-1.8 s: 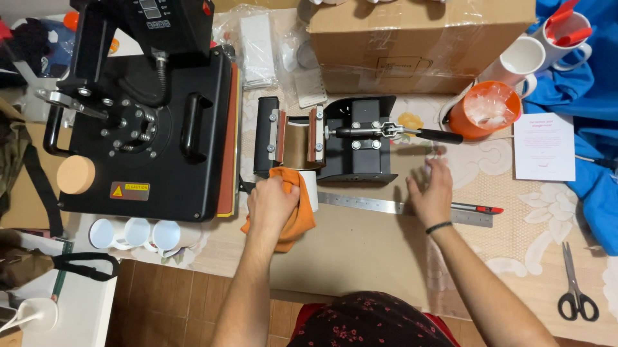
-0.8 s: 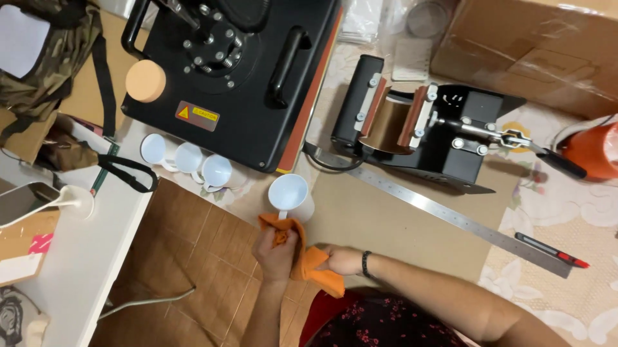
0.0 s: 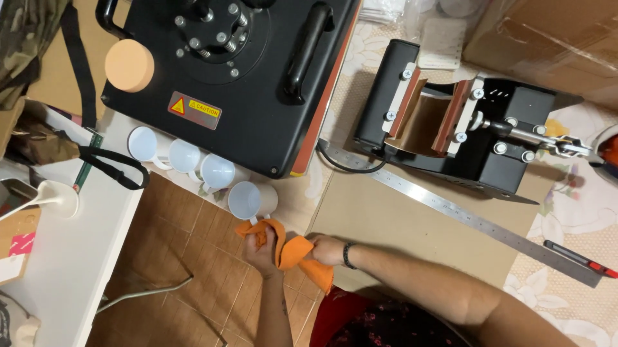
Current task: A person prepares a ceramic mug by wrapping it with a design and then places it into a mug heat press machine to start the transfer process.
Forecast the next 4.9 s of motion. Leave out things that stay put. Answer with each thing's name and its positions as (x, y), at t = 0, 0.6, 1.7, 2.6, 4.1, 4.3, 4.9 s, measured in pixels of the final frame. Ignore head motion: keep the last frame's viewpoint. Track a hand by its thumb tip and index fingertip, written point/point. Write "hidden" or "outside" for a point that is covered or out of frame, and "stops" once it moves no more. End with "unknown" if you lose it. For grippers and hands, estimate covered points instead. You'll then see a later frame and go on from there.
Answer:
orange cloth: (292, 251) (292, 245) (432, 229) (448, 234) (430, 195) (425, 185) (426, 191)
brown heat-resistant sheet: (423, 123) (423, 123) (423, 123) (423, 123) (423, 123) (423, 123) (422, 110)
left hand: (267, 222)/(265, 230) (269, 220)/(258, 223) (409, 184)/(407, 181) (407, 226)/(416, 220) (396, 189)/(397, 187) (402, 180)/(405, 176) (402, 188)/(408, 181)
right hand: (300, 256)/(300, 256) (303, 248)/(305, 252) (468, 303)/(459, 284) (413, 217)/(414, 225) (408, 154)/(396, 154) (409, 147)/(396, 150) (407, 152)/(399, 150)

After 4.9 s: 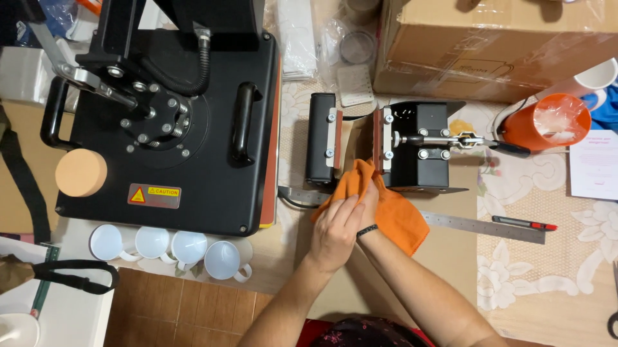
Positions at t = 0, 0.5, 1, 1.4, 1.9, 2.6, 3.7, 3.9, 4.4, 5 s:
orange cloth: (384, 206) (388, 211) (362, 223) (361, 258) (355, 247) (350, 245) (356, 237) (346, 234) (363, 233) (334, 243)
brown heat-resistant sheet: (358, 140) (360, 148) (356, 154) (356, 154) (356, 153) (356, 151) (562, 228) (505, 274) (599, 219) (580, 246)
left hand: (361, 210)/(364, 203) (355, 228)/(361, 229) (328, 262)/(319, 274) (349, 314)/(341, 321) (325, 280)/(322, 290) (323, 253)/(323, 260) (302, 230)/(306, 227) (313, 244)/(316, 234) (354, 257)/(361, 234) (302, 240)/(300, 242)
right hand: (359, 177)/(353, 177) (347, 201)/(359, 186) (371, 233)/(373, 233) (342, 195)/(348, 196) (339, 186)/(345, 190) (343, 182)/(349, 188) (562, 283)/(570, 282) (546, 257)/(551, 255) outside (501, 275)/(508, 269)

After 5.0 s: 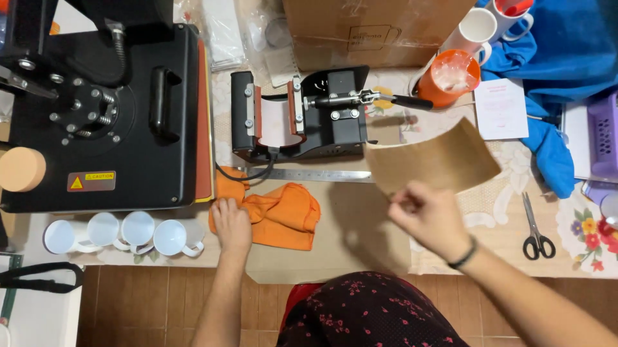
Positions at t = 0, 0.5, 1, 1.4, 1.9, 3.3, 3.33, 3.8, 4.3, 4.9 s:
orange cloth: (272, 212) (252, 214) stops
brown heat-resistant sheet: (433, 164) (338, 193) (340, 194) (340, 194) (341, 195) (343, 191) (344, 191) (341, 192) (343, 194) (319, 193)
white mug wrapped in design paper: (611, 206) (611, 206) (611, 206) (611, 206) (611, 206) (611, 206) (611, 206) outside (505, 209) (352, 200)
left hand: (243, 213)/(242, 216) (292, 203)/(296, 199) (293, 195)/(289, 198) (295, 192)/(293, 190) (302, 196)/(288, 185) (295, 188)/(292, 188) (295, 187)/(292, 188) (294, 194)/(292, 194) (300, 197)/(293, 194) (300, 194)/(297, 192)
right hand: (391, 206)/(396, 200) (308, 223)/(313, 213) (385, 195)/(395, 197) (385, 194)/(390, 196) (376, 198)/(385, 193) (610, 226)/outside (610, 224)/outside outside unknown

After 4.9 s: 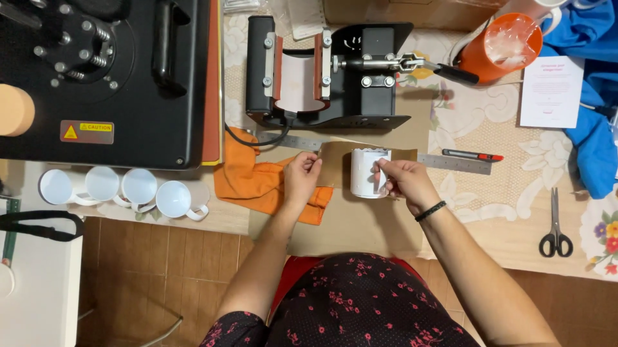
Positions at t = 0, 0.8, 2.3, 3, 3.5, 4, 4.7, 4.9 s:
brown heat-resistant sheet: (343, 164) (344, 166) (370, 168) (363, 172) (373, 196) (374, 199) (377, 186) (378, 184)
white mug wrapped in design paper: (370, 173) (368, 171) (375, 172) (365, 176) (364, 198) (369, 203) (369, 186) (371, 185)
left hand: (320, 163)/(317, 160) (323, 167)/(313, 152) (361, 174)/(359, 163) (351, 174)/(353, 159) (355, 182)/(376, 189) (363, 188)/(377, 170) (354, 208)/(355, 169) (358, 205)/(357, 167)
right hand: (379, 162)/(376, 172) (374, 155)/(371, 166) (386, 157)/(379, 167) (387, 167)/(385, 167) (406, 213)/(392, 150) (391, 223)/(385, 202) (389, 205)/(388, 187) (388, 205)/(388, 186)

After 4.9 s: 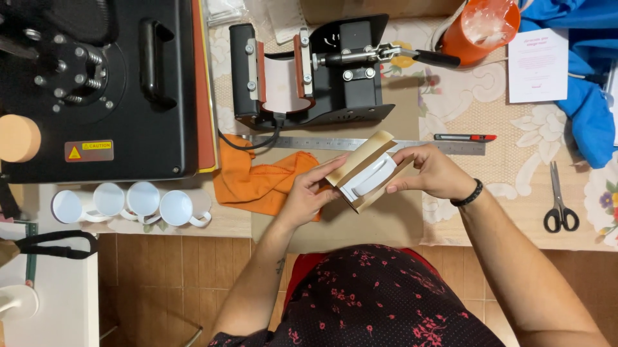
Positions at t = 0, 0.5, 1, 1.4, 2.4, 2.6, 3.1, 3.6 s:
brown heat-resistant sheet: (367, 172) (371, 164) (367, 159) stops
white mug wrapped in design paper: (368, 176) (367, 165) (366, 160) (366, 163) stops
left hand: (349, 194)/(345, 157) (331, 169)/(335, 152) (323, 160)/(333, 148) (327, 160)/(336, 149) (362, 193)/(347, 166) (361, 191)/(348, 175) stops
right hand: (379, 191)/(377, 172) (387, 186)/(383, 164) (382, 179)/(382, 158) (380, 180)/(382, 159) (374, 185)/(380, 164) stops

